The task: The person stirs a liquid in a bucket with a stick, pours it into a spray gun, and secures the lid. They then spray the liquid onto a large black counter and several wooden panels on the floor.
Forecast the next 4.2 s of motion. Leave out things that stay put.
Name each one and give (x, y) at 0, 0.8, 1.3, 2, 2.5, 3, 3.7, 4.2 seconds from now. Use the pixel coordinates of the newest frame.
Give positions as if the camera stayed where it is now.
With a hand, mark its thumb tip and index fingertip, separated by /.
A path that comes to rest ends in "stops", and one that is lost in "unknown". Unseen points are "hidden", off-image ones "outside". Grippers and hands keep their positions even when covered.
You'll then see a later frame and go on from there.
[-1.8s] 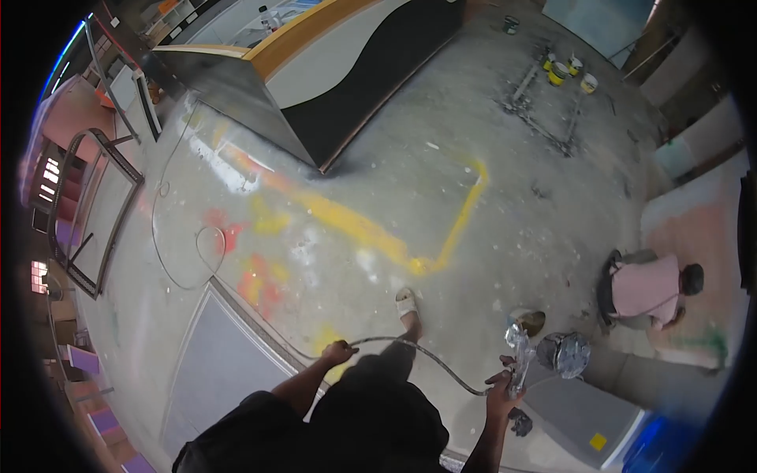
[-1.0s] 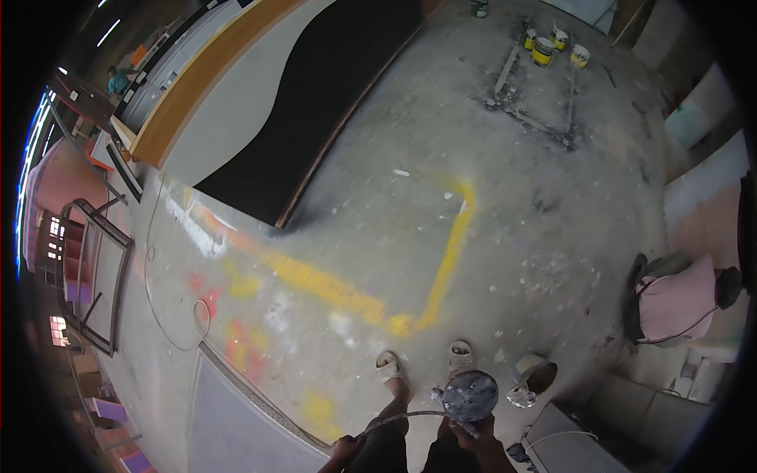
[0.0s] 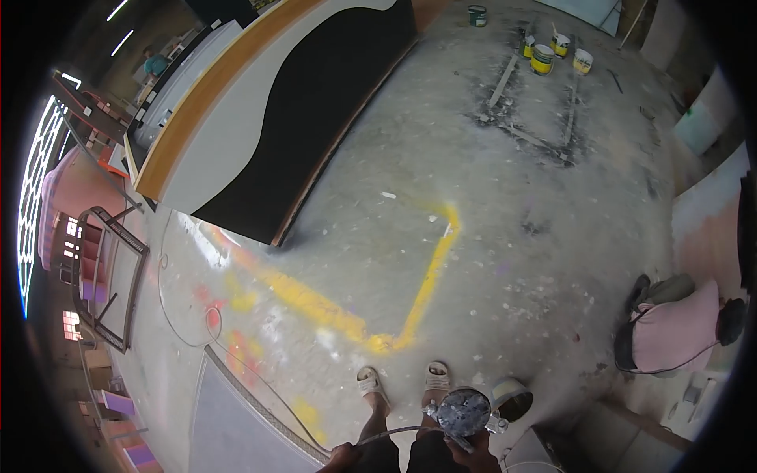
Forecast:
metal spray gun with paint cup: (459, 419) (462, 411) (446, 411) (402, 408) (327, 408) (266, 422) hidden hidden
long paint-stained air hose: (371, 439) (373, 444) (374, 446) (353, 439) (334, 429) (307, 411) (310, 422) (284, 431)
left hand: (362, 446)/(356, 449) (368, 451)/(365, 453) (367, 454)/(366, 452) (348, 445)/(349, 447) (324, 438)/(324, 439) (297, 420)/(295, 422) (300, 428)/(297, 425) (267, 426)/(266, 423)
right hand: (444, 442)/(453, 427) (449, 434)/(457, 420) (438, 437)/(442, 423) (395, 434)/(393, 425) (325, 431)/(325, 425) (269, 458)/(271, 445) outside unknown

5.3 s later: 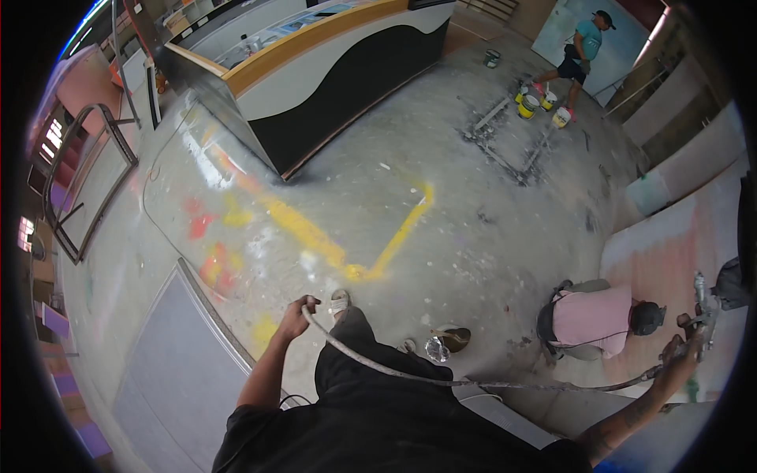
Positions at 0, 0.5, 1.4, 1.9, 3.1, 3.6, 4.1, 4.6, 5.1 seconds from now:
metal spray gun with paint cup: (707, 307) (682, 262) (626, 90) (599, 56) (613, 61) (590, 53) (546, 39) (509, 28) (482, 45)
long paint-stained air hose: (329, 338) (386, 288) (451, 208) (517, 229) (565, 211) (554, 143) (531, 98) (507, 81) (498, 82)
left hand: (312, 299)/(316, 304) (376, 262)/(368, 279) (428, 189)/(424, 205) (495, 221)/(500, 235) (572, 217)/(575, 228) (547, 137)/(547, 146) (524, 94)/(523, 97) (499, 80)/(498, 80) (493, 81)/(492, 82)
right hand: (696, 329)/(691, 318) (677, 283)/(666, 278) (626, 103)/(623, 105) (601, 65)/(590, 67) (620, 72)/(611, 71) (595, 59)/(593, 63) (549, 42)/(548, 45) (513, 31)/(512, 33) (486, 47)/(485, 48)

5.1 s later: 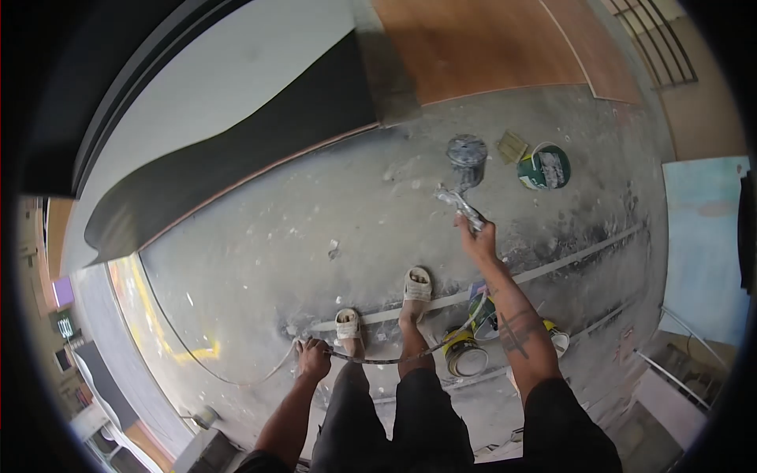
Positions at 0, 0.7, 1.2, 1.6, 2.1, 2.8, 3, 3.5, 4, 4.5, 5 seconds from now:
metal spray gun with paint cup: (458, 196) (448, 149) (433, 110) (440, 83) (454, 22) (467, 6) (473, 1) outside hidden hidden outside
long paint-stained air hose: (344, 357) (353, 312) (351, 290) (376, 290) (423, 284) (447, 271) (446, 270) (458, 282) (454, 288) (467, 299) (526, 182)
left hand: (328, 352)/(328, 349) (334, 308)/(334, 305) (334, 288)/(335, 286) (358, 290)/(357, 290) (408, 289)/(400, 291) (431, 279)/(426, 282) (432, 280)/(426, 281) (431, 289)/(427, 286) (436, 302)/(432, 299) (452, 308)/(443, 302) (507, 181)/(496, 176)
right hand: (460, 216)/(459, 214) (445, 159)/(445, 155) (430, 118)/(431, 116) (437, 91)/(438, 89) (454, 31)/(451, 32) (465, 13)/(463, 17) (480, 14)/(476, 17) outside unknown

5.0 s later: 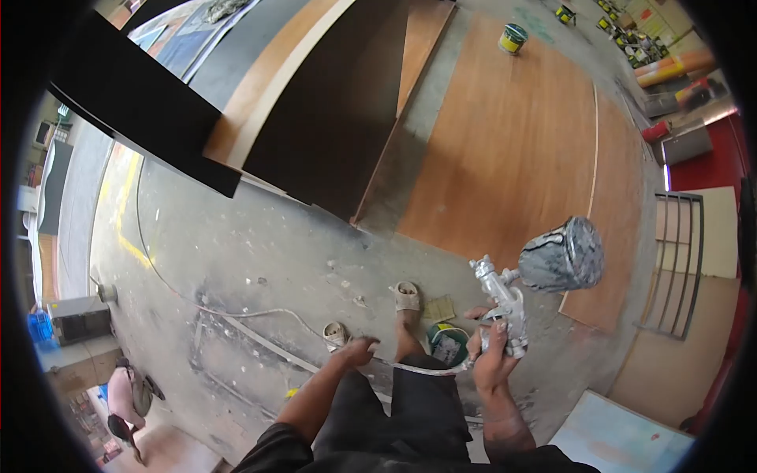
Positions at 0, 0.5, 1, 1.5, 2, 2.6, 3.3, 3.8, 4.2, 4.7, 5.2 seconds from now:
metal spray gun with paint cup: (509, 292) (533, 294) (625, 272) (557, 201) (548, 208) (601, 59) (593, 69) (561, 148) (591, 73) (560, 129) (564, 106)
long paint-stained air hose: (390, 363) (418, 381) (383, 398) (427, 383) (455, 379) (465, 357) (468, 359) (470, 370) (469, 354) (479, 358) (476, 350)
left hand: (376, 354)/(377, 342) (406, 397)/(414, 385) (369, 398)/(367, 394) (407, 385)/(405, 384) (434, 381)/(428, 384) (450, 362)/(441, 364) (452, 368)/(451, 366) (455, 371)/(447, 376) (458, 360)/(452, 363) (460, 363)/(455, 366) (461, 354)/(456, 357)
right hand: (501, 323)/(491, 302) (532, 326)/(517, 301) (620, 297)/(608, 271) (576, 233)/(557, 220) (574, 241)/(562, 224) (608, 79)/(592, 79) (602, 89)/(587, 90) (581, 180)/(574, 176) (596, 86)/(581, 85) (585, 144)/(566, 146) (576, 125)/(560, 123)

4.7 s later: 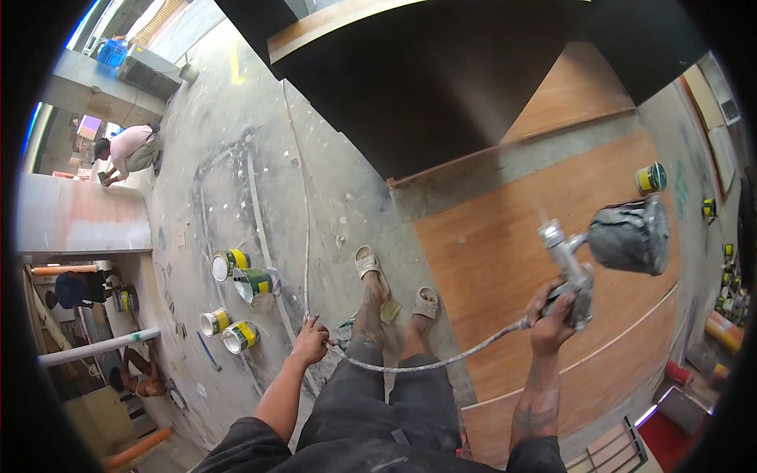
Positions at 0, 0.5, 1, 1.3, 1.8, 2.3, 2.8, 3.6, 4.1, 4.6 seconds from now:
metal spray gun with paint cup: (569, 255) (602, 245) (525, 256) (479, 289) (452, 287) (534, 265) (571, 238) (592, 228) (482, 268) (582, 223)
long paint-stained air hose: (348, 358) (351, 351) (356, 355) (355, 360) (346, 358) (351, 357) (372, 350) (378, 345) (378, 358) (381, 348)
left hand: (332, 345)/(328, 343) (339, 340)/(335, 338) (340, 338)/(337, 334) (342, 338)/(338, 334) (337, 340)/(333, 335) (341, 342)/(337, 340) (358, 340)/(355, 336) (364, 338)/(363, 334) stops
right hand: (575, 293)/(562, 278) (594, 272)/(585, 257) (525, 290)/(517, 274) (479, 325)/(473, 305) (453, 322)/(451, 296) (521, 290)/(522, 277) (560, 255)/(558, 247) (578, 237)/(573, 234) (485, 292)/(490, 284) (568, 233)/(565, 229)

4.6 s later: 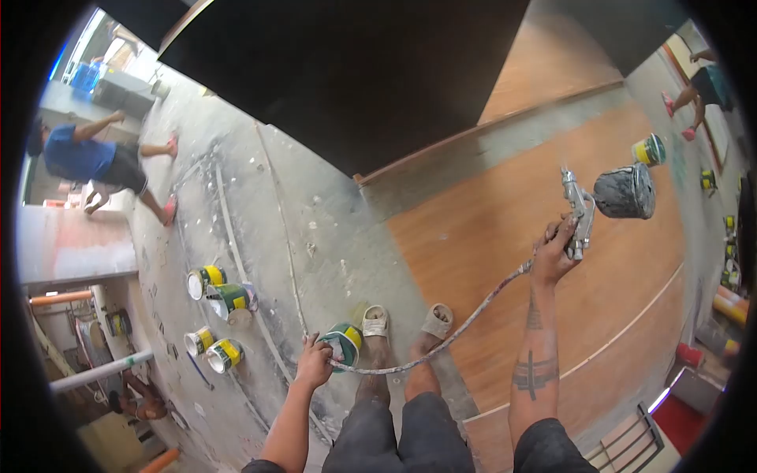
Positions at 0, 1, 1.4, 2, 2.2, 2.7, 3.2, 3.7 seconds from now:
metal spray gun with paint cup: (583, 205) (616, 207) (563, 228) (610, 225) (604, 217) (501, 233) (530, 225) (490, 230)
right hand: (567, 218)/(561, 214) (607, 217)/(596, 205) (559, 266)/(554, 244) (599, 238)/(593, 224) (594, 227)/(589, 215) (495, 260)/(496, 248) (521, 242)/(520, 237) (489, 252)/(490, 245)

